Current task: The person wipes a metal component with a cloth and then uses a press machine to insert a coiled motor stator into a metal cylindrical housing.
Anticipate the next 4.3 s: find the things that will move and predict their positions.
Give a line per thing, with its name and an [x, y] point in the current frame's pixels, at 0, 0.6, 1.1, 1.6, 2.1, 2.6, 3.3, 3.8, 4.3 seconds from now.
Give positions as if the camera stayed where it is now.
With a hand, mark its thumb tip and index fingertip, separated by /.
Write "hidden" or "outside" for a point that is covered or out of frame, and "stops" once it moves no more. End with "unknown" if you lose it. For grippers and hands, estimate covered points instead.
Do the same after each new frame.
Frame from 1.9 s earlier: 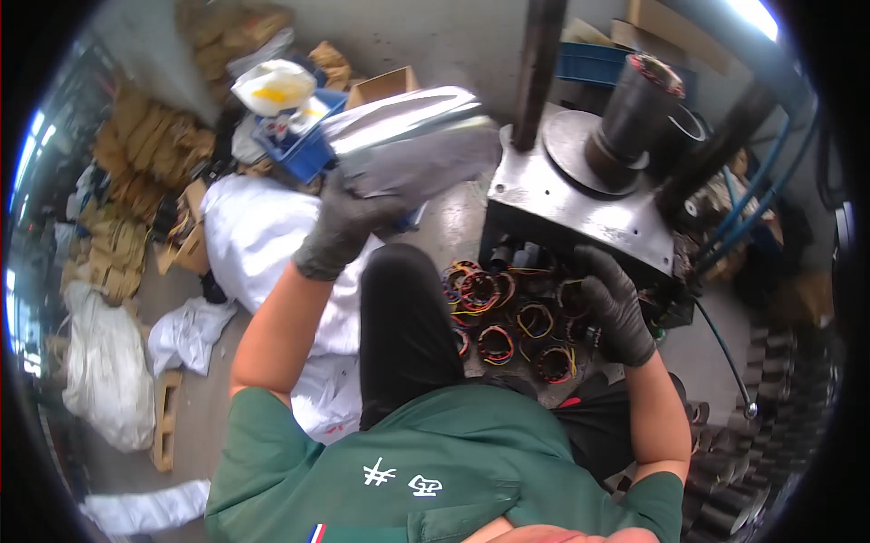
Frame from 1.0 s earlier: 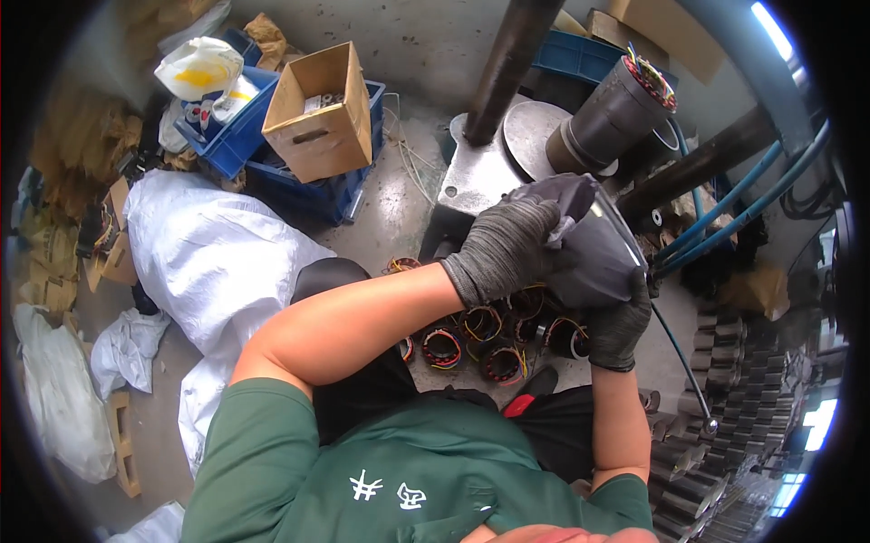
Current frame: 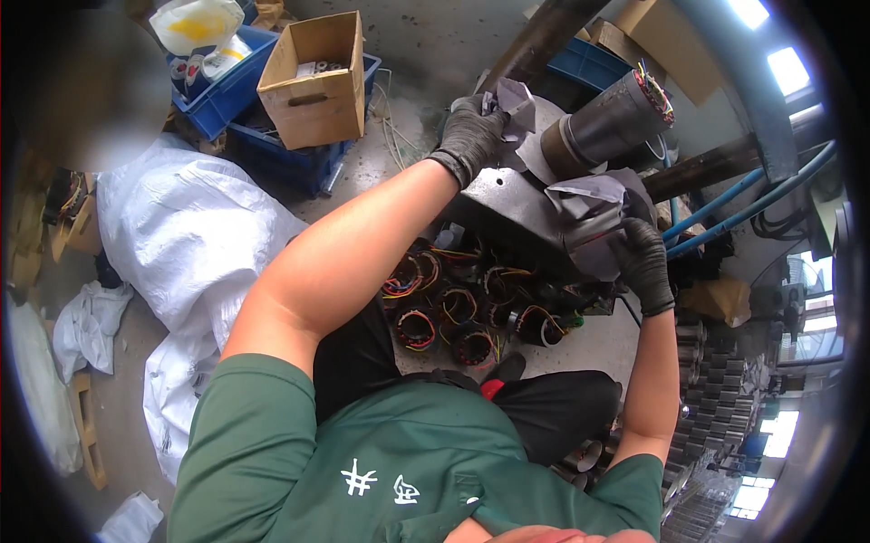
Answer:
shiny steel cylindrical housing: hidden hidden hidden hidden hidden hidden [357, 105] [553, 280] [538, 281]
grey wrapping sheet: [578, 197] [604, 230] [545, 288] [567, 317] [575, 330] [554, 353] [515, 321] [548, 348] [556, 348]
grey wrapping sheet: hidden hidden hidden hidden hidden hidden [359, 130] [540, 276] [542, 278]
left hand: [501, 108]/[502, 109] [595, 204]/[585, 205] [546, 250]/[540, 202] [243, 385]/[247, 390] [186, 415]/[172, 411] [202, 413]/[187, 403] [320, 198]/[310, 140] [529, 265]/[532, 228] [498, 290]/[530, 267]
right hand: [615, 240]/[617, 226] [651, 233]/[647, 208] [581, 259]/[581, 234] [599, 254]/[590, 249] [597, 284]/[585, 280] [574, 301]/[562, 289] [543, 292]/[533, 250] [571, 299]/[542, 266] [584, 296]/[552, 242]

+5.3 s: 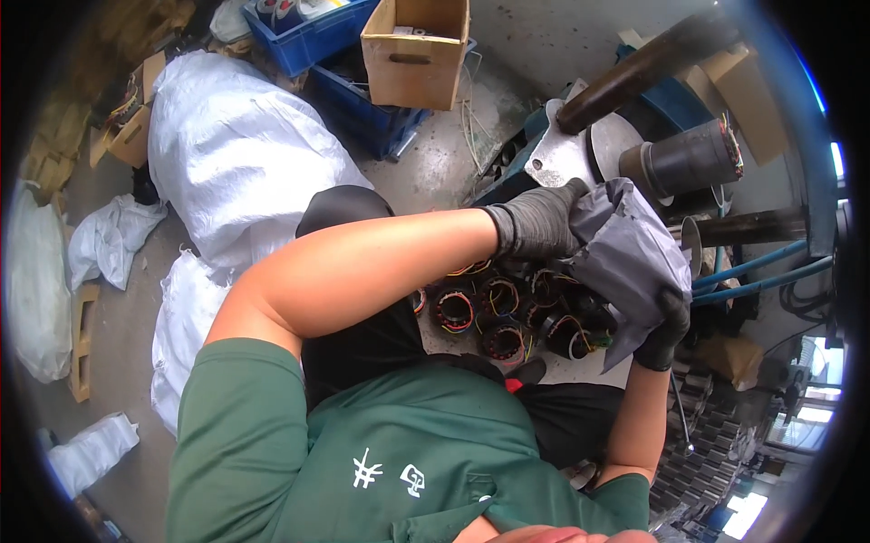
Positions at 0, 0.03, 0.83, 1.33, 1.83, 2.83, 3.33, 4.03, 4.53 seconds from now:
shiny steel cylindrical housing: [625, 252] [626, 252] [593, 160] stops
grey wrapping sheet: [625, 342] [622, 344] [685, 168] [722, 194] [642, 243] [612, 325] [374, 203] hidden hidden
grey wrapping sheet: [628, 251] [629, 250] [590, 149] [658, 135] [647, 171] [653, 275] [337, 115] [268, 180] [202, 198]
large white woven sack: [245, 160] [245, 160] [245, 160] [245, 160] [245, 160] [245, 160] [245, 160] [248, 165] [224, 178]
left hand: [578, 245]/[582, 199] [576, 242]/[584, 200] [544, 87]/[549, 81] [637, 190]/[642, 138] [610, 192]/[615, 176] [630, 336]/[670, 262] [298, 118]/[356, 101] [264, 155]/[266, 151] [208, 156]/[209, 156]
right hand: [667, 299]/[659, 257] [668, 299]/[660, 259] [603, 190]/[605, 178] [657, 178]/[670, 154] [660, 168]/[666, 147] [674, 295]/[673, 258] [622, 315]/[621, 291] [578, 333]/[572, 319] [581, 336]/[576, 323]

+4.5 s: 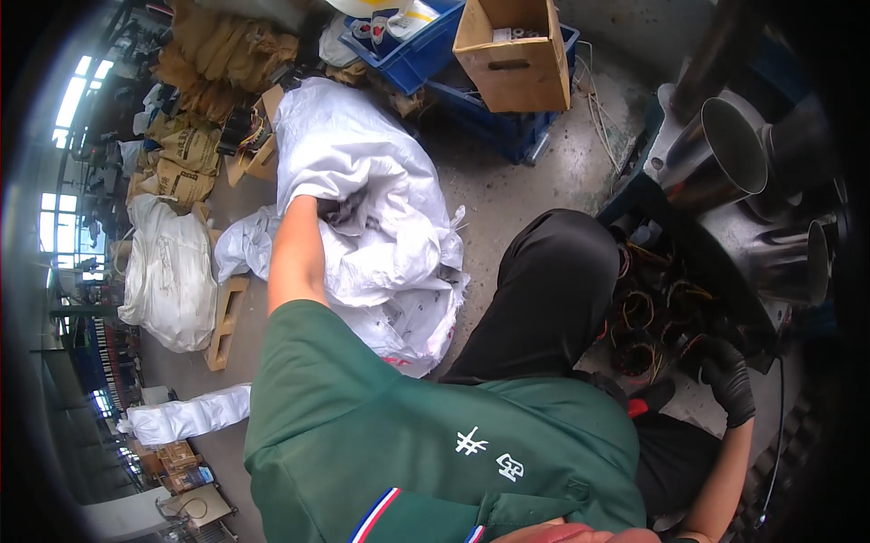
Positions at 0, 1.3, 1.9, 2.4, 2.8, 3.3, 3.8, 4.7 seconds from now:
press lever with ball knob: [779, 441] [777, 449] [808, 389] [805, 395] [802, 392] [802, 397] [802, 403] [801, 405]
large white woven sack: [364, 190] [372, 173] [529, 305] stops
left hand: [347, 172]/[348, 171] [408, 226]/[407, 226] [708, 202]/[717, 162] [770, 262]/[776, 236] unknown

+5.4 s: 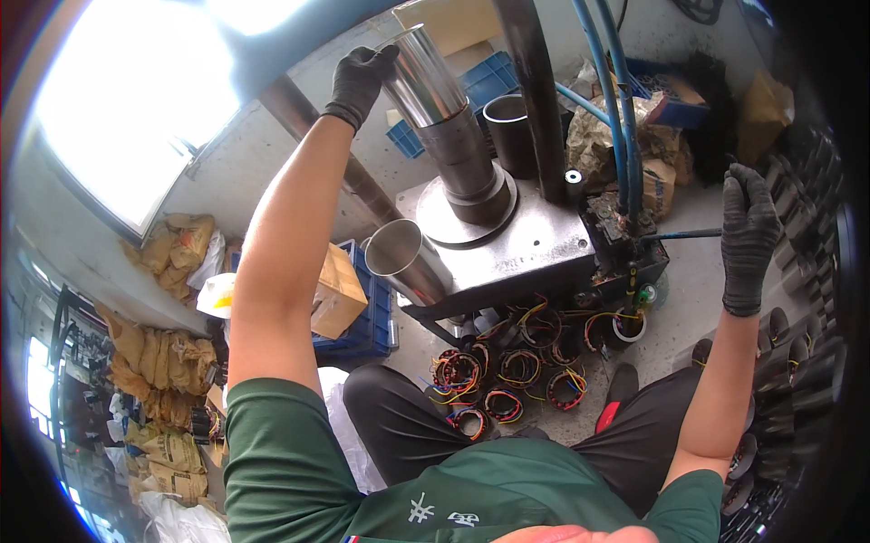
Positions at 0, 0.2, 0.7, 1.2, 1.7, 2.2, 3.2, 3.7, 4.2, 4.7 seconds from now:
shiny steel cylindrical housing: [423, 76] [427, 76] [424, 81] [430, 84] [435, 83] [417, 93] stops
press lever with ball knob: [691, 233] [691, 234] [690, 237] [672, 252] [670, 264] [661, 256] [667, 292] [674, 294] [670, 293] [671, 276]
left hand: [397, 47]/[389, 65] [400, 47]/[392, 65] [409, 52]/[396, 67] [378, 61]/[380, 68] [386, 70]/[379, 58] [450, 151]/[445, 145] [491, 301]/[488, 279] [413, 263]/[398, 246] [411, 261]/[402, 246] [421, 257]/[414, 244]
right hand: [732, 177]/[734, 168] [732, 179]/[733, 168] [725, 185]/[727, 169] [703, 252]/[700, 232] [679, 301]/[685, 297] [680, 315]/[664, 286] [697, 366]/[697, 360] [702, 363]/[710, 361] [701, 363]/[708, 365] [722, 336]/[710, 321]

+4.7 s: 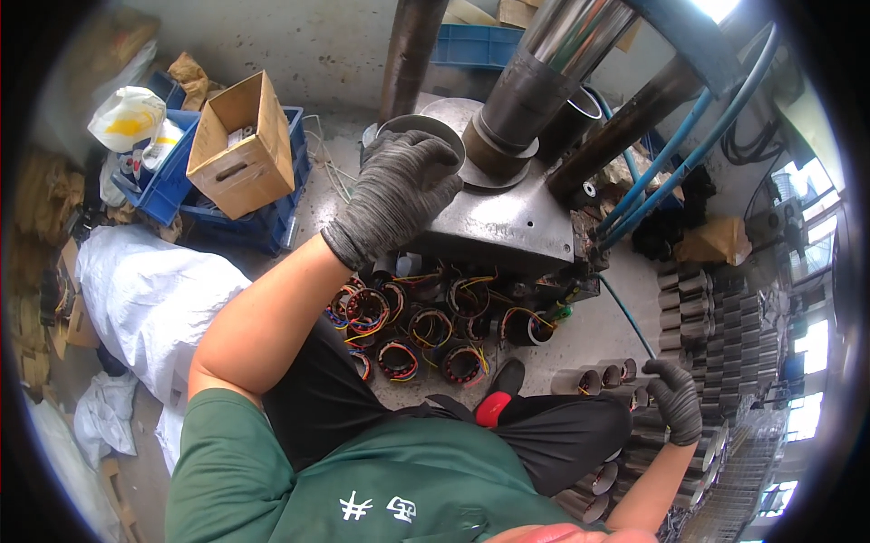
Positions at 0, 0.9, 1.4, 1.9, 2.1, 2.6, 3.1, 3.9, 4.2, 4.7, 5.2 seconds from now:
shiny steel cylindrical housing: [417, 163] [418, 155] [409, 149] stops
press lever with ball knob: [629, 319] [666, 272] [618, 335] [625, 329] [623, 331] [627, 324] [621, 332] [622, 331] [626, 329] [627, 325] [626, 319]
left hand: [452, 180]/[450, 160] [433, 181]/[428, 169] [436, 169]/[421, 166] [431, 170]/[423, 161] stops
right hand: [652, 384]/[646, 369] [739, 240]/[745, 218] [619, 405]/[616, 399] [636, 395]/[631, 386] [630, 398]/[628, 393] [642, 386]/[635, 376] [620, 399]/[622, 396] [624, 397]/[623, 394] [632, 393]/[629, 386] [643, 386]/[636, 378] [648, 383]/[640, 374]

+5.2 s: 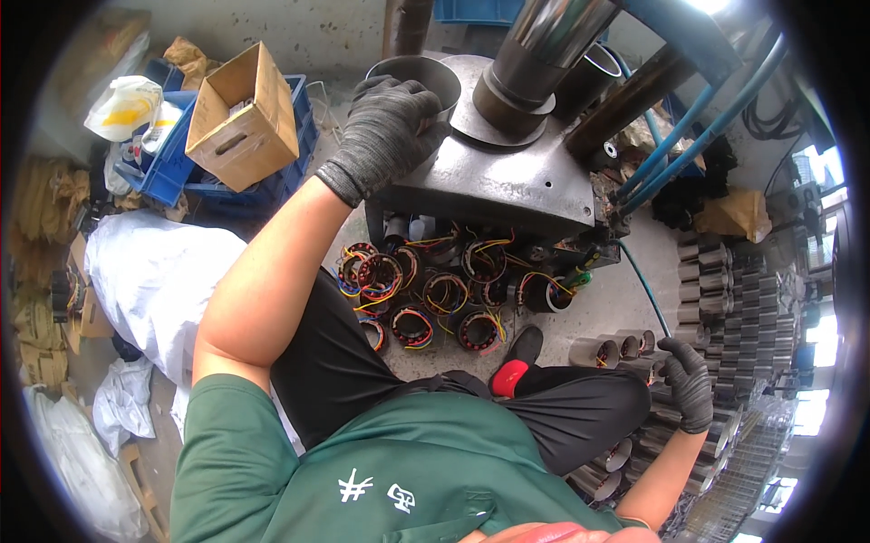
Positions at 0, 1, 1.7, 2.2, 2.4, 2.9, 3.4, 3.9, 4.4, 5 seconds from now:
press lever with ball knob: [648, 291] [648, 290] [650, 287] [690, 244] [691, 233] [702, 238] [707, 251] [706, 250] [691, 254] [655, 284]
left hand: [442, 125]/[433, 114] [443, 126]/[434, 115] [445, 126]/[436, 115] [530, 155]/[536, 125] [527, 75]/[508, 66] [487, 50]/[477, 46] [490, 59]/[475, 60] [496, 106]/[498, 108] [498, 280]/[501, 276] [486, 304]/[496, 286]
right hand: [668, 361]/[660, 350] [671, 357]/[663, 345] [675, 350]/[670, 338] [760, 209]/[758, 196] [747, 179]/[747, 175] [732, 168]/[731, 170] [737, 179]/[733, 183] [735, 174]/[733, 182] [746, 215]/[744, 214] [669, 130]/[678, 110]

